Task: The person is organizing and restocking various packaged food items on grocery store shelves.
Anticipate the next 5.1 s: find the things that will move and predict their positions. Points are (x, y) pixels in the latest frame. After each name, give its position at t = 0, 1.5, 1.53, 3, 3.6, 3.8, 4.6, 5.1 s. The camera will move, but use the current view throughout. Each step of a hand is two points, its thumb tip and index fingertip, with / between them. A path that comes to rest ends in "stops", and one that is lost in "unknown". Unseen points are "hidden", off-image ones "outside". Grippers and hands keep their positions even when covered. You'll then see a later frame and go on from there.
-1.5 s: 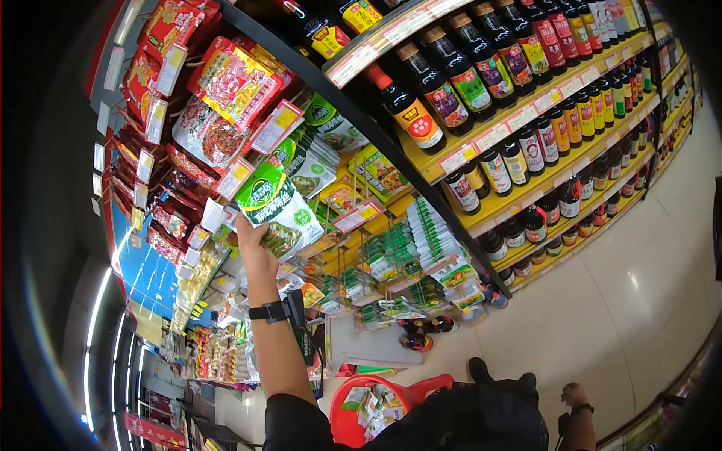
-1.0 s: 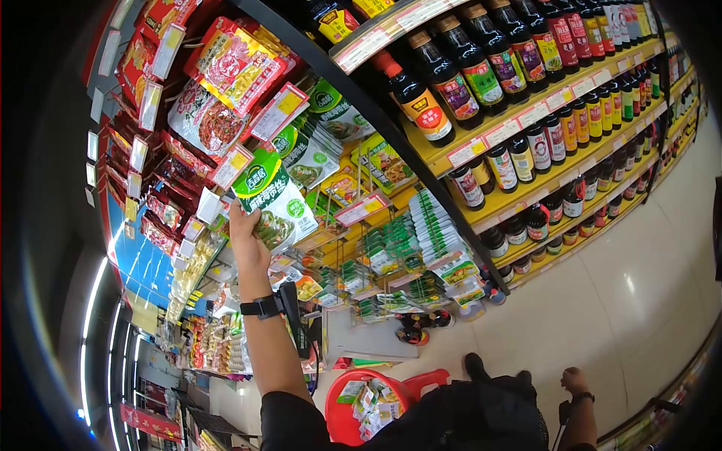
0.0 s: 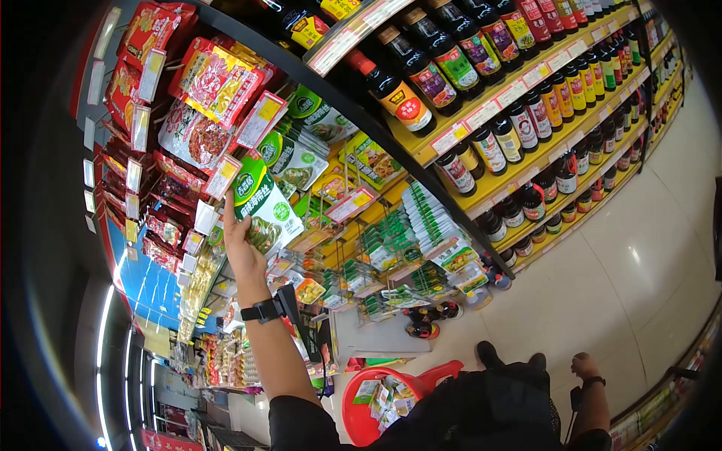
green and white kelp pouch: (264, 207) (277, 177) stops
white and orange kelp pouch: hidden hidden hidden (413, 407) (395, 398) (395, 396) (409, 395) (364, 381)
left hand: (249, 219)/(234, 189) (266, 237)/(254, 220) (268, 251)/(257, 236) (406, 417)/(401, 414) (389, 405)/(389, 406) (386, 402)/(388, 401) (407, 400)/(409, 398) (361, 388)/(363, 385)
right hand: (574, 360)/(573, 360) (579, 367)/(579, 366) (579, 366)/(578, 366) (501, 384)/(509, 378) (487, 399)/(496, 392) (489, 403)/(498, 395) (469, 402)/(479, 394) (454, 383)/(464, 373)

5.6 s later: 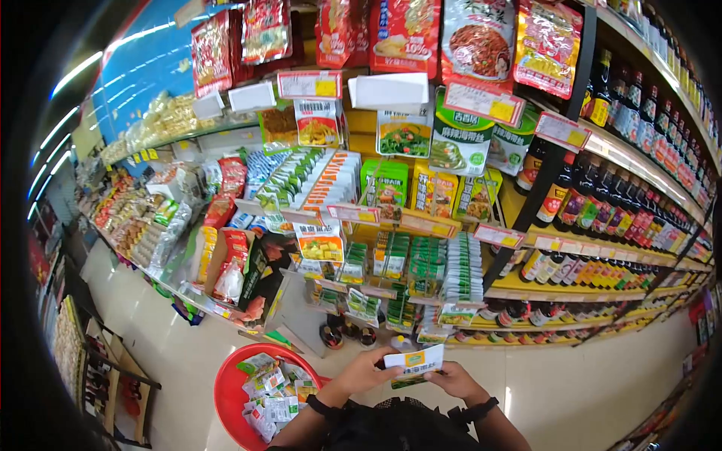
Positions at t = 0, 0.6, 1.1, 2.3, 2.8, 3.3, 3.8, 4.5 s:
white and orange kelp pouch: (413, 364) (436, 344) (418, 217) (411, 157) (400, 138) stops
left hand: (400, 370)/(400, 358) (429, 356)/(428, 345) (405, 224)/(382, 153) (403, 151)/(394, 110) (380, 133)/(379, 112) (341, 178)/(344, 166) (277, 366)/(277, 361) (294, 401)/(295, 399)
right hand: (425, 376)/(419, 370) (452, 371)/(444, 365) (466, 394)/(462, 394) (481, 414)/(480, 416) (484, 425)/(481, 426) (468, 428)/(468, 428) (478, 401)/(475, 402) (471, 402)/(471, 400)

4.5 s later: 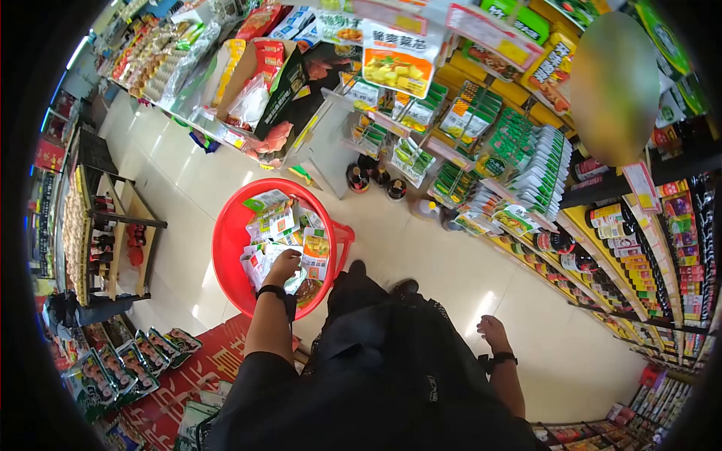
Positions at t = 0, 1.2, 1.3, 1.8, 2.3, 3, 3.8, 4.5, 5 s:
white and green pickled vegetable pouch: hidden (324, 256) (321, 255) (306, 210) (405, 229) (345, 212) (413, 266) (481, 284) (501, 281)
left hand: (299, 260)/(300, 255) (317, 260)/(317, 262) (312, 256)/(311, 259) (285, 211)/(294, 215) (313, 193)/(323, 211) (324, 193)/(334, 188) (385, 255)/(383, 253) (470, 289)/(467, 284) (500, 285)/(501, 275)
right hand: (482, 321)/(481, 317) (433, 335)/(438, 329) (432, 336)/(437, 329) (398, 281)/(411, 243) (393, 238)/(402, 222) (393, 272)/(384, 237) (421, 266)/(419, 260) (486, 276)/(474, 271) (500, 270)/(490, 265)

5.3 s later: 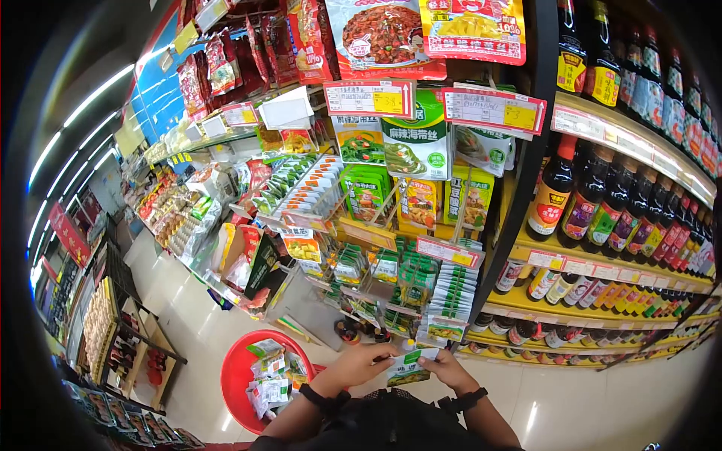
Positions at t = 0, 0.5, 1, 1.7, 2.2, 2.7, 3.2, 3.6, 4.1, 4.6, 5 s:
white and green pickled vegetable pouch: (411, 366) (407, 364) (388, 363) (341, 346) (224, 250) (206, 194) (203, 185) (229, 171) (268, 145) (269, 136) (288, 134)
left hand: (392, 362)/(394, 356) (386, 363)/(386, 357) (359, 358)/(361, 354) (308, 332)/(311, 329) (267, 311)/(281, 319) (259, 324)/(273, 335) (273, 331)/(284, 339) (279, 338)/(288, 346) (281, 344)/(289, 351) (285, 351)/(292, 357) (293, 352)/(299, 359)
right hand: (420, 360)/(414, 358) (416, 358)/(410, 356) (396, 357)/(392, 354) (343, 340)/(344, 339) (253, 236)/(246, 206) (259, 149)/(268, 118) (252, 133)/(270, 106) (277, 122)/(295, 101) (310, 102)/(325, 94) (317, 118)/(326, 94) (336, 109)/(344, 102)

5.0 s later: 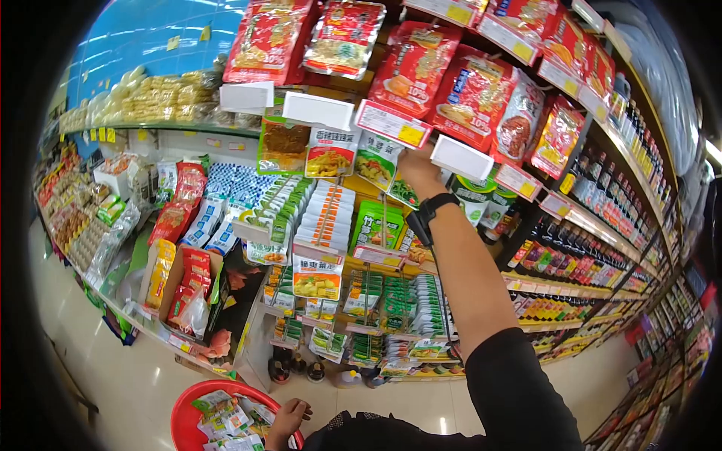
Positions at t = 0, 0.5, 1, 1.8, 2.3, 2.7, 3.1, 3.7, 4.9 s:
left hand: (303, 403)/(309, 409) (304, 409)/(310, 415) (305, 411)/(310, 417) (294, 415)/(298, 420) (295, 417)/(299, 423) (297, 415)/(300, 419) (312, 401)/(313, 406) (355, 409)/(349, 415) (367, 413)/(362, 418)
right hand: (404, 149)/(408, 145) (396, 152)/(400, 148) (398, 152)/(406, 158) (406, 148)/(408, 153) (402, 158)/(409, 132) (451, 245)/(448, 223) (493, 319)/(487, 317) (459, 326)/(444, 331) (458, 330)/(442, 332)

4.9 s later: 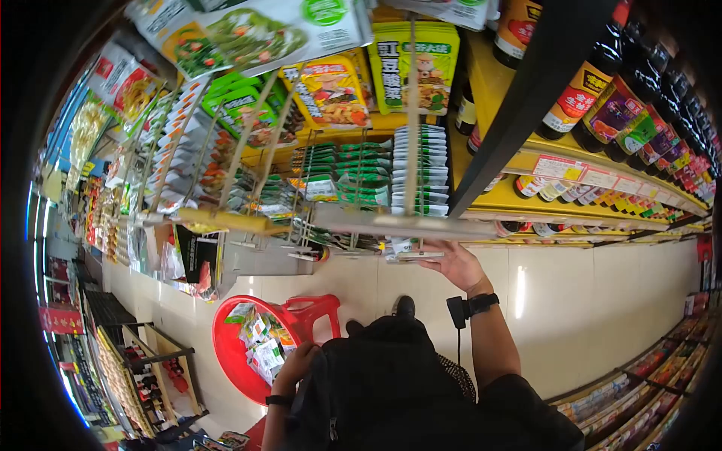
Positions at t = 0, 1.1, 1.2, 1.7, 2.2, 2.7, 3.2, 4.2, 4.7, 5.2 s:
white and green pickled vegetable pouch: (269, 355) (269, 355) (269, 355) (262, 348) (246, 353) (237, 353) (242, 353) (328, 367) (244, 367) (111, 285)
left hand: (316, 350)/(316, 350) (278, 365)/(273, 362) (279, 365)/(270, 361) (272, 353)/(271, 347) (250, 358)/(247, 354) (234, 359)/(234, 359) (229, 352)/(229, 351) (317, 376)/(305, 347) (229, 388)/(202, 342) (100, 315)/(72, 251)
right hand: (454, 239)/(428, 238) (372, 334)/(379, 327) (366, 336)/(373, 328) (362, 344)/(369, 336) (362, 352)/(369, 342) (361, 359)/(368, 350) (309, 348)/(311, 337) (354, 371)/(343, 357) (420, 318)/(417, 313) (465, 333)/(466, 336)

